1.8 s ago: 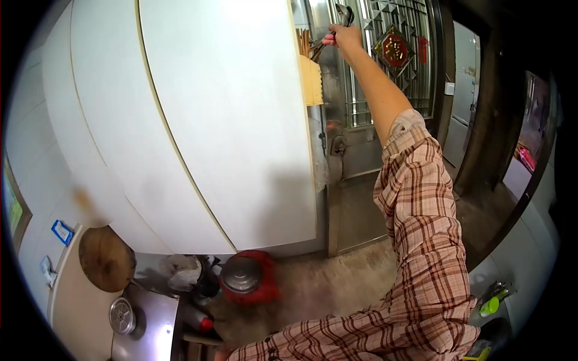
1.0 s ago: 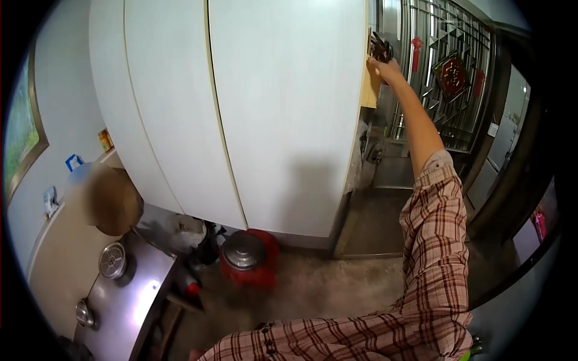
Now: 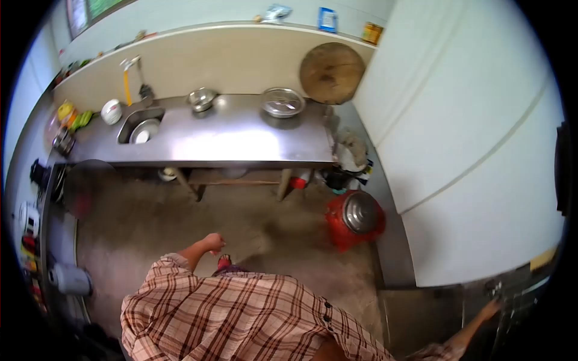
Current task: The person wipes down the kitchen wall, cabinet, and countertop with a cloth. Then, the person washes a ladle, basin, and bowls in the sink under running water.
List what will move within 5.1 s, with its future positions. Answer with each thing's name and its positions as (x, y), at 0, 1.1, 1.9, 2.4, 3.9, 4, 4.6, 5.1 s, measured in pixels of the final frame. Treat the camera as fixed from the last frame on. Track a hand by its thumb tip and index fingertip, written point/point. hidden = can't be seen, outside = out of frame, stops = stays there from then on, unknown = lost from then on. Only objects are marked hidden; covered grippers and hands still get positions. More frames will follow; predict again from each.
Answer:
small blue-rimmed white bowl: (142, 137) (142, 137) (149, 139) (149, 129) (143, 125) (141, 119) (135, 119) (129, 116)
small blue-rimmed white bowl: hidden hidden hidden hidden (152, 121) (152, 121) (154, 132) (152, 118)
left hand: (224, 246)/(223, 246) (151, 247)/(152, 248) (123, 191)/(125, 191) (120, 142)/(122, 142) (139, 125)/(140, 124) (138, 125)/(137, 120) (132, 124)/(132, 119) (127, 123)/(127, 114)
right hand: (510, 287)/(517, 288) (156, 169)/(152, 161) (149, 139)/(156, 140) (154, 128)/(155, 124) (147, 127)/(149, 130) (147, 133)/(146, 135) (156, 126)/(158, 125) (153, 119)/(154, 115)

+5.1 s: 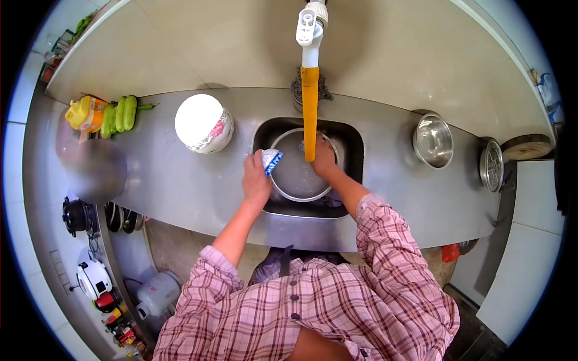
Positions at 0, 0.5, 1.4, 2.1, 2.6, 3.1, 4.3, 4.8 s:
small blue-rimmed white bowl: (271, 162) (264, 171) (274, 173) (273, 156) hidden hidden hidden hidden
small blue-rimmed white bowl: (312, 147) (303, 170) (306, 174) (305, 159) (281, 172) (237, 187) (166, 179) (166, 179)
large white bowl with pink flowers: (201, 122) (201, 122) (201, 122) (201, 122) (201, 122) (201, 122) (206, 122) (213, 111)
left hand: (263, 172)/(259, 151) (256, 178)/(246, 160) (274, 176)/(262, 163) (275, 165)/(267, 144) (264, 170)/(269, 166) (234, 192)/(229, 178) (205, 142)/(209, 138) (192, 142)/(190, 135)
right hand: (315, 150)/(312, 138) (306, 176)/(306, 164) (316, 175)/(318, 164) (320, 155)/(315, 145) (291, 162)/(292, 148) (234, 185)/(244, 176) (222, 126)/(233, 118) (231, 101)/(236, 97)

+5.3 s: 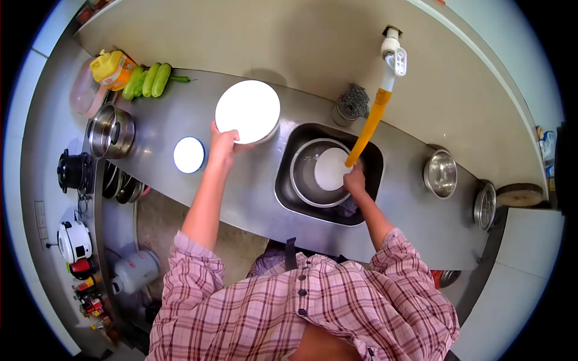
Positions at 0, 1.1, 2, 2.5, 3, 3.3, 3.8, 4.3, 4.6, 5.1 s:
large white bowl with pink flowers: (333, 169) (333, 159) (342, 172) (370, 173) (375, 182) (387, 178) (388, 181) (364, 183) (343, 186) (285, 180)
large white bowl with pink flowers: (247, 112) (277, 177) (314, 172) (316, 167) (328, 180) (334, 177) (338, 171) (336, 182) (326, 192) (265, 190)
left hand: (237, 135)/(230, 115) (267, 196)/(260, 180) (309, 179)/(304, 170) (305, 171)/(300, 155) (319, 185)/(314, 170) (326, 183)/(326, 176) (329, 182)/(340, 183) (329, 201)/(336, 197) (316, 206)/(320, 200) (260, 200)/(258, 189)
right hand: (348, 175)/(352, 165) (350, 167)/(346, 150) (359, 179)/(364, 160) (387, 181)/(391, 165) (392, 194)/(398, 176) (401, 196)/(409, 179) (403, 197)/(411, 178) (377, 193)/(384, 176) (350, 182)/(352, 176) (292, 163)/(286, 169)

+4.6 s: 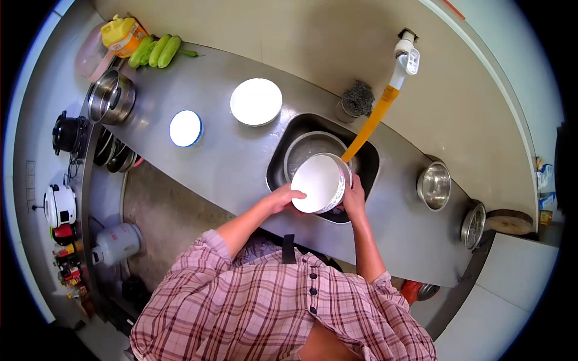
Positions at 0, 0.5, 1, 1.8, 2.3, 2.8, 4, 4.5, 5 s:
large white bowl with pink flowers: (336, 180) (279, 166) hidden hidden hidden hidden hidden hidden hidden
large white bowl with pink flowers: (318, 184) (257, 173) (230, 163) (231, 156) (230, 155) (230, 155) (231, 154) (233, 161) (255, 158)
white bowl with gray floral pattern: (256, 101) (256, 101) (263, 105) (313, 166) (320, 158) (322, 168) (295, 152) (233, 150) (243, 154)
left hand: (306, 197)/(310, 192) (250, 183)/(250, 172) (224, 178)/(221, 171) (229, 173)/(228, 176) (222, 170)/(217, 168) (220, 175)/(211, 164) (227, 178)/(227, 164) (205, 153)/(227, 156) (239, 171)/(233, 153)
right hand: (344, 177)/(347, 172) (288, 149)/(281, 155) (271, 121)/(272, 116) (322, 177)/(333, 164) (323, 167)/(327, 161) (334, 172)/(340, 158) (291, 170)/(277, 173) (258, 150)/(270, 127) (255, 157)/(265, 132)

